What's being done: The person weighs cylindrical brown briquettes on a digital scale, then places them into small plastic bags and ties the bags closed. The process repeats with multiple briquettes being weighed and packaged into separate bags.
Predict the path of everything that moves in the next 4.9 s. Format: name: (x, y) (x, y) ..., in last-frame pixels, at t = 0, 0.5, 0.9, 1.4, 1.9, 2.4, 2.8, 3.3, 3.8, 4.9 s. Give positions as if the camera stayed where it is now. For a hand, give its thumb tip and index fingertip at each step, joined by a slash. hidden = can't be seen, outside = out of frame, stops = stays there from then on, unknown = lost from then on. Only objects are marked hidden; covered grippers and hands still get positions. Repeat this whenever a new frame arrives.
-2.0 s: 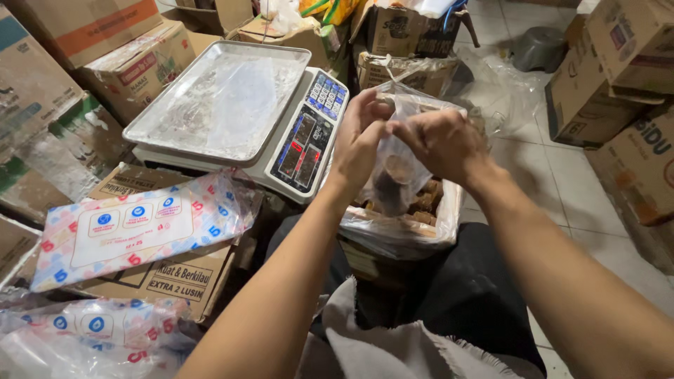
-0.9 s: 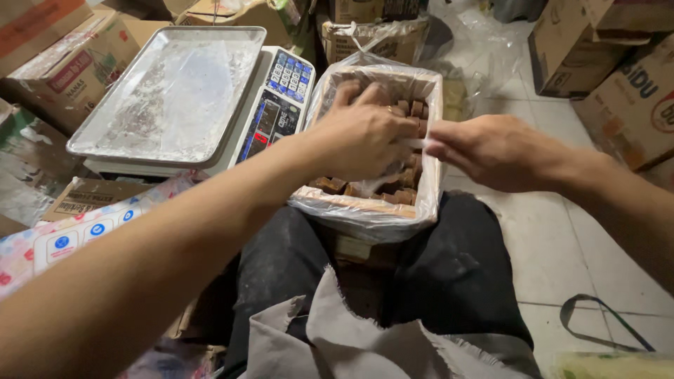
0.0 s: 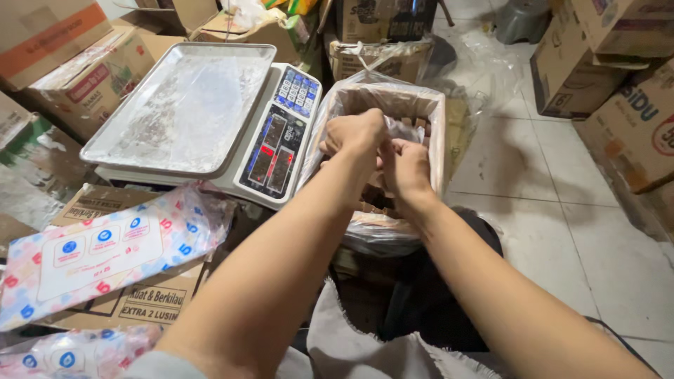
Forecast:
small clear plastic bag of briquettes: (398, 142) (382, 187) (391, 217) (391, 206) (386, 197) (389, 205) (386, 200) (386, 199) (389, 199) (398, 170)
left hand: (377, 121)/(372, 135) (399, 144)/(405, 138) (387, 176)/(386, 168) (384, 159)/(384, 153) (380, 155)/(371, 129) (375, 158)/(370, 137) (384, 165)/(379, 160) (375, 152)/(371, 152) (393, 152)/(395, 141) (391, 126)/(401, 116)
right hand: (380, 136)/(376, 155) (415, 134)/(408, 147) (399, 164)/(395, 171) (392, 163)/(395, 158) (388, 157)/(393, 150) (394, 160)/(413, 145) (395, 164)/(408, 133) (387, 173)/(388, 165) (396, 156)/(399, 163) (406, 89)/(402, 117)

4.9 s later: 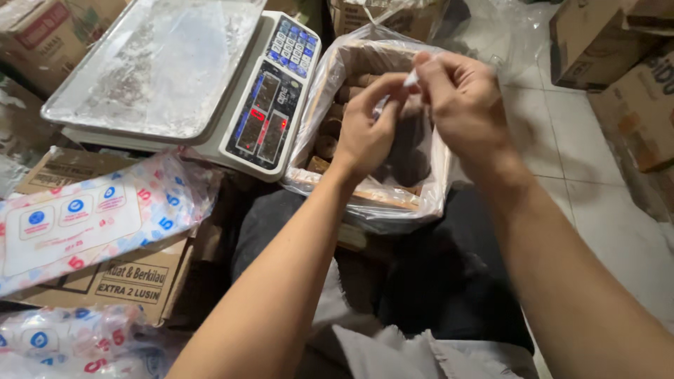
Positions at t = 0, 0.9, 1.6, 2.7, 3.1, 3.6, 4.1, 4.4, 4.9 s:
small clear plastic bag of briquettes: (405, 145) (494, 148) hidden hidden hidden hidden hidden hidden hidden
left hand: (400, 93)/(411, 83) (489, 115)/(476, 111) (449, 129)/(443, 126) (180, 191)/(176, 190) (157, 208)/(148, 205) (181, 205)/(157, 187) (202, 217)/(161, 195) (183, 220)/(136, 195) (281, 190)/(270, 162)
right hand: (422, 49)/(414, 84) (499, 143)/(493, 146) (471, 131)/(469, 129) (194, 183)/(210, 181) (191, 188)/(214, 177) (208, 178)/(217, 168) (225, 184)/(230, 183) (232, 178)/(233, 175) (354, 158)/(375, 141)

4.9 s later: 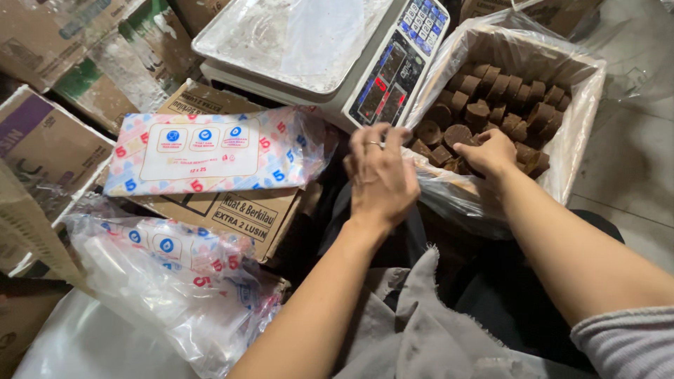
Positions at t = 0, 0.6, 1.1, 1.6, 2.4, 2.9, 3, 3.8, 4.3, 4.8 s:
wide brown cylindrical briquette: hidden (435, 127) (311, 44) (314, 54) stops
brown cylindrical briquette: hidden hidden hidden hidden hidden (509, 156) (507, 155) outside (334, 17) (334, 17)
short brown cylindrical briquette: hidden hidden hidden hidden hidden hidden hidden outside outside (303, 1)
left hand: (405, 163)/(401, 132) (411, 159)/(407, 148) (416, 164)/(413, 156) (451, 166)/(440, 151) (484, 175)/(461, 150) (490, 177)/(463, 145) (490, 171)/(459, 142) outside outside outside
right hand: (457, 149)/(483, 137) (433, 146)/(432, 119) (311, 62)/(320, 6) (453, 117)/(471, 102) (523, 130)/(529, 135) (496, 171)/(528, 147) (491, 175)/(524, 148) (362, 12)/outside (343, 16)/outside outside

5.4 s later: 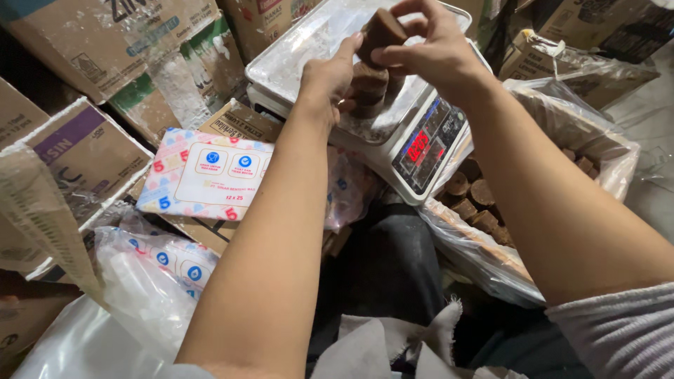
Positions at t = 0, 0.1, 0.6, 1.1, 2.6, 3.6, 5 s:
brown cylindrical briquette: (383, 37) (392, 32) (386, 33) (422, 34) (531, 133) hidden hidden
left hand: (358, 35)/(355, 70) (360, 37)/(353, 67) (390, 60)/(376, 16) (431, 61)/(415, 23) (389, 72)/(359, 37) (333, 137)/(322, 128) (348, 208)/(320, 172)
right hand: (381, 59)/(390, 12) (391, 49)/(403, 4) (393, 47)/(389, 23) (437, 34)/(427, 26) (520, 132)/(534, 124) (371, 181)/(385, 194) (460, 177)/(461, 178)

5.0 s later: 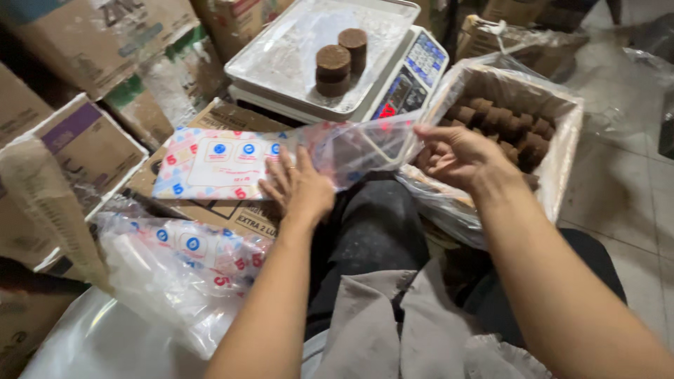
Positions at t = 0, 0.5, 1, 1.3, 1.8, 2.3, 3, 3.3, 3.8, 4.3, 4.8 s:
small clear plastic bag: (371, 145) (431, 122) (505, 145) (486, 127) (377, 136) (339, 131) (342, 141) (353, 146) (362, 155) (360, 150) (346, 147)
wide brown cylindrical briquette: (333, 83) (333, 83) (333, 83) (333, 83) (333, 83) (325, 72) (338, 80) (366, 99) (374, 109) hidden hidden
brown cylindrical briquette: (353, 49) (353, 49) (353, 49) (353, 49) (353, 49) (353, 49) (353, 49) (353, 49) (353, 49) (353, 49) (339, 43)
short brown cylindrical briquette: (333, 62) (333, 62) (333, 62) (333, 62) (333, 62) (326, 53) (334, 58) (372, 84) (388, 103) hidden hidden
left hand: (328, 173)/(299, 146) (514, 97)/(488, 109) (486, 107)/(505, 106) (490, 123)/(458, 103) (348, 118)/(360, 113) (305, 112)/(315, 108) (325, 100)/(337, 94) (346, 105)/(367, 99) (357, 114)/(377, 105) (338, 117)/(339, 92) (331, 120)/(335, 98)
right hand: (418, 125)/(420, 129) (517, 98)/(513, 96) (558, 127)/(532, 112) (513, 116)/(512, 104) (379, 92)/(375, 68) (318, 81)/(330, 38) (345, 82)/(339, 45) (378, 120)/(352, 87) (383, 132)/(366, 72) (363, 57)/(358, 31) (338, 63)/(339, 21)

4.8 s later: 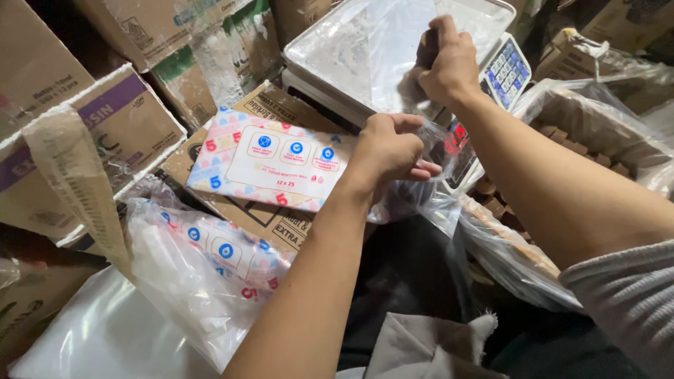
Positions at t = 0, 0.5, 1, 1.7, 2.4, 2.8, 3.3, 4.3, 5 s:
small clear plastic bag: (419, 181) (433, 188) (453, 221) (607, 225) (588, 230) (589, 243) (592, 244) (662, 291) (587, 251)
brown cylindrical briquette: (429, 49) (445, 92) (467, 184) hidden hidden hidden hidden hidden hidden
left hand: (413, 151)/(417, 120) (418, 151)/(432, 132) (448, 185)/(453, 141) (645, 186)/(662, 132) (576, 204)/(537, 189) (561, 214)/(543, 198) (596, 213)/(592, 209) (669, 243)/(672, 237) (648, 267)/(637, 242)
right hand: (420, 72)/(435, 25) (428, 114)/(447, 63) (479, 185)/(469, 174) outside (637, 227)/(644, 214) (651, 254)/(641, 232) (590, 260)/(607, 235) outside outside

